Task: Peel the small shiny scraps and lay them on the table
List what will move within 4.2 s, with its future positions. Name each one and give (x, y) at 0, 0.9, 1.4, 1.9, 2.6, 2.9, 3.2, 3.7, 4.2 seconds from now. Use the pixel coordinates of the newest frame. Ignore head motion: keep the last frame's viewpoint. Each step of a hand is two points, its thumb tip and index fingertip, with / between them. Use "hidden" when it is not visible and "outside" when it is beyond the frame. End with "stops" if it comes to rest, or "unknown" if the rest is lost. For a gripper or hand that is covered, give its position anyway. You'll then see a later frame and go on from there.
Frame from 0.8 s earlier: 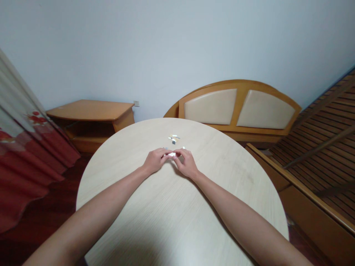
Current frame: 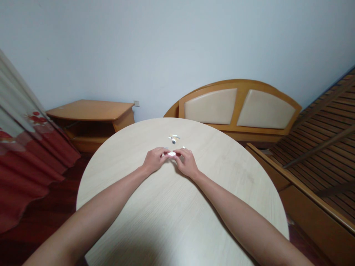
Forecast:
small shiny white scrap: (171, 154) (171, 154) (172, 154) (174, 151) (190, 149) (189, 151) stops
left hand: (171, 155)/(170, 154) (170, 156)/(170, 154) (169, 154)/(171, 156) (168, 152)/(170, 155) stops
right hand: (174, 156)/(172, 154) (174, 155)/(171, 153) (175, 153)/(173, 156) (177, 153)/(175, 151) (193, 151)/(191, 150) (190, 152)/(188, 150) (190, 151)/(188, 150) (183, 139)/(180, 137) (193, 143)/(193, 143)

